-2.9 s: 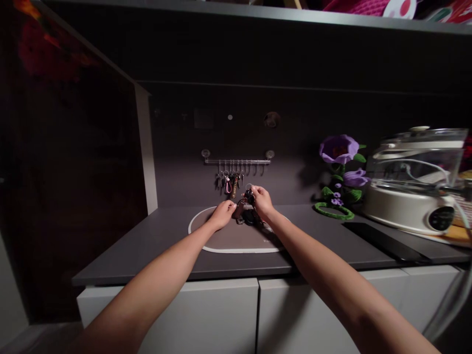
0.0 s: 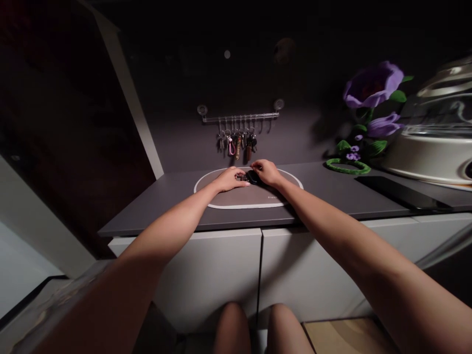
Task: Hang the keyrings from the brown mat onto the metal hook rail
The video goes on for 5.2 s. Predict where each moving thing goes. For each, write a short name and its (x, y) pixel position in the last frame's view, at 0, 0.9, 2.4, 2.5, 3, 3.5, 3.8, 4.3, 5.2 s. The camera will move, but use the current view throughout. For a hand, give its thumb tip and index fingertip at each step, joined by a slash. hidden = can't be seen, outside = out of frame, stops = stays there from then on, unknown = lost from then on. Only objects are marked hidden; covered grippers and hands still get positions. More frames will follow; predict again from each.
keyring with green-black fob and braided loop: (251, 177) (248, 177) (242, 178) (242, 178) (241, 178) (232, 176) (231, 174) (233, 173) (237, 168)
keyring with long metal keys: hidden hidden (226, 168) (226, 167) (224, 167) (221, 161) (222, 159) (221, 156) (222, 153)
left hand: (249, 185)/(246, 176) (234, 165)/(237, 171) (218, 159)/(223, 162) (217, 159)/(222, 163) (215, 159)/(220, 162) (212, 156)/(217, 157) (214, 152)/(218, 154) (211, 147)/(216, 151) (211, 144)/(217, 148)
right hand: (253, 169)/(251, 168) (251, 167)/(247, 166) (252, 168)/(248, 165) (253, 166)/(249, 164) (247, 170)/(246, 170) (244, 166)/(241, 166) (242, 166)/(237, 165) (240, 164)/(241, 165) (244, 156)/(247, 158)

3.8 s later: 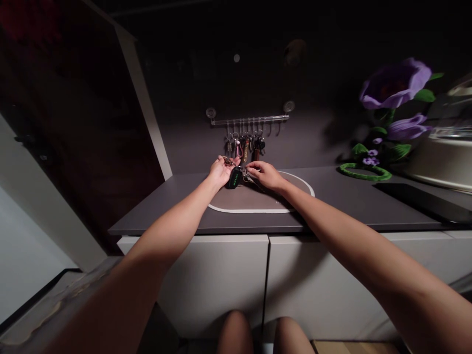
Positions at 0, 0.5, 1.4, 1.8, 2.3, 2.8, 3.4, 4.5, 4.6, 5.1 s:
keyring with green-black fob and braided loop: (238, 177) (240, 176) (244, 171) (243, 169) (248, 166) (267, 153) (282, 146) (277, 150) (276, 149) (273, 142)
keyring with long metal keys: (229, 161) (228, 158) (230, 155) (229, 154) (230, 151) (241, 156) (260, 176) stops
left hand: (221, 155)/(225, 157) (219, 150)/(223, 153) (219, 147)/(224, 151) (218, 146)/(223, 150) (219, 145)/(225, 148) (239, 147)/(243, 149) (259, 150)/(262, 153) (269, 165)/(272, 167) (268, 164)/(270, 167) (262, 162)/(263, 166)
right hand: (249, 169)/(245, 168) (248, 167)/(249, 168) (252, 158)/(255, 161) (252, 158)/(254, 159) (256, 152)/(258, 156) (273, 131)/(274, 139) (289, 120)/(287, 132) (281, 128)/(282, 137) (279, 126)/(281, 136) (273, 124)/(275, 129)

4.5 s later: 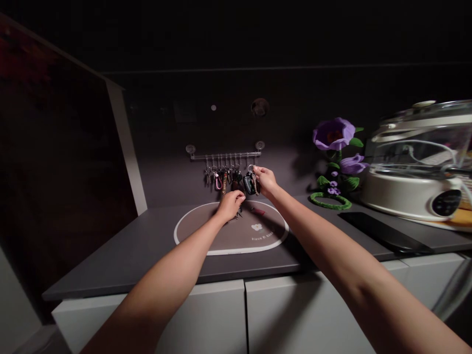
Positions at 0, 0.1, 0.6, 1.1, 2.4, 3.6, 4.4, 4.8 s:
keyring with green-black fob and braided loop: (250, 183) (250, 182) (247, 174) (243, 174) (241, 180) stops
keyring with long metal keys: (239, 210) (239, 210) (237, 211) (234, 212) (233, 213) (237, 203) (238, 200) (246, 196)
left hand: (244, 197)/(247, 199) (243, 196)/(246, 198) (237, 194)/(239, 198) (234, 193)/(237, 196) (238, 203)/(238, 204) (236, 190)/(239, 191) stops
right hand: (251, 164)/(254, 171) (250, 162)/(253, 170) (245, 159)/(248, 164) (243, 161)/(243, 163) (248, 180)/(246, 177) (241, 192)/(239, 191) (242, 187)/(243, 188) (248, 182)/(250, 184)

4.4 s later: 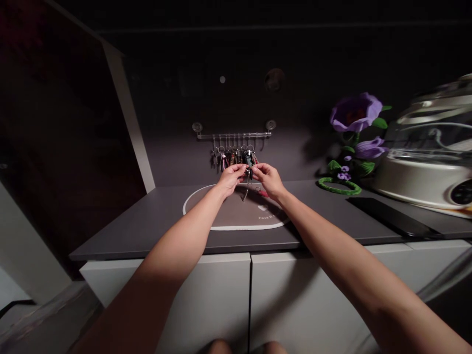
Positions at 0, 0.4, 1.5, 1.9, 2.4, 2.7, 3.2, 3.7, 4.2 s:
keyring with long metal keys: (248, 181) (256, 176) (258, 158) stops
left hand: (248, 166)/(248, 166) (246, 169)/(248, 170) (251, 182)/(252, 185) (250, 183)/(252, 186) (250, 183)/(252, 186) (250, 184)/(252, 186) (252, 187)/(254, 187) stops
right hand: (252, 168)/(253, 169) (259, 163)/(260, 165) (261, 145)/(261, 143) (262, 150)/(261, 149) (261, 154)/(262, 153) (265, 158)/(266, 158) (262, 186)/(263, 186) (259, 190)/(260, 191) (260, 186)/(259, 188)

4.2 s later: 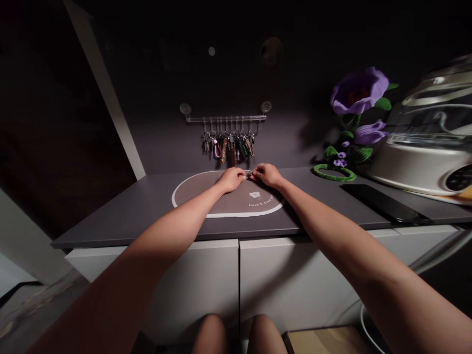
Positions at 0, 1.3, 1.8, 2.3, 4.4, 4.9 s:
keyring with green-black fob and braided loop: (243, 147) (243, 147) (243, 147) (243, 147) (244, 146) (242, 116)
keyring with red tag: (250, 176) (263, 153) (263, 146) (263, 141) (257, 136) (263, 113)
left hand: (246, 177)/(246, 177) (245, 174)/(248, 176) (245, 175)/(248, 177) (245, 175)/(247, 173) (212, 131)/(223, 139) unknown
right hand: (253, 173)/(253, 175) (260, 146)/(262, 151) unknown

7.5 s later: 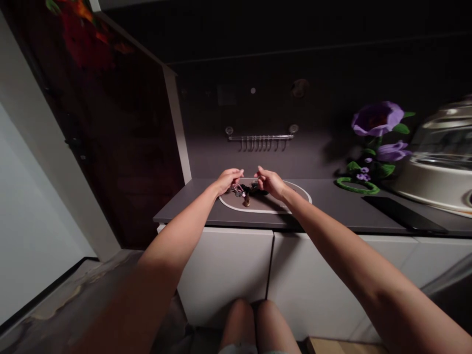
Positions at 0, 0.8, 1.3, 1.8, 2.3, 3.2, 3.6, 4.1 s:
keyring with small silver keys: (231, 188) (231, 183) (230, 187) (230, 182) (232, 175) (235, 175) (238, 175) (241, 161)
left hand: (244, 169)/(242, 177) (230, 183)/(234, 184) (227, 187)/(231, 186) (228, 178)/(231, 178) (231, 173)/(231, 171) (235, 174)/(234, 174) (239, 177)/(237, 176) (235, 175)/(236, 179)
right hand: (258, 166)/(255, 177) (236, 183)/(234, 183) (236, 183)/(234, 184) (235, 183)/(234, 184) (235, 177)/(234, 173) (237, 172)/(236, 174) (238, 172)/(238, 174) (242, 157)/(242, 160)

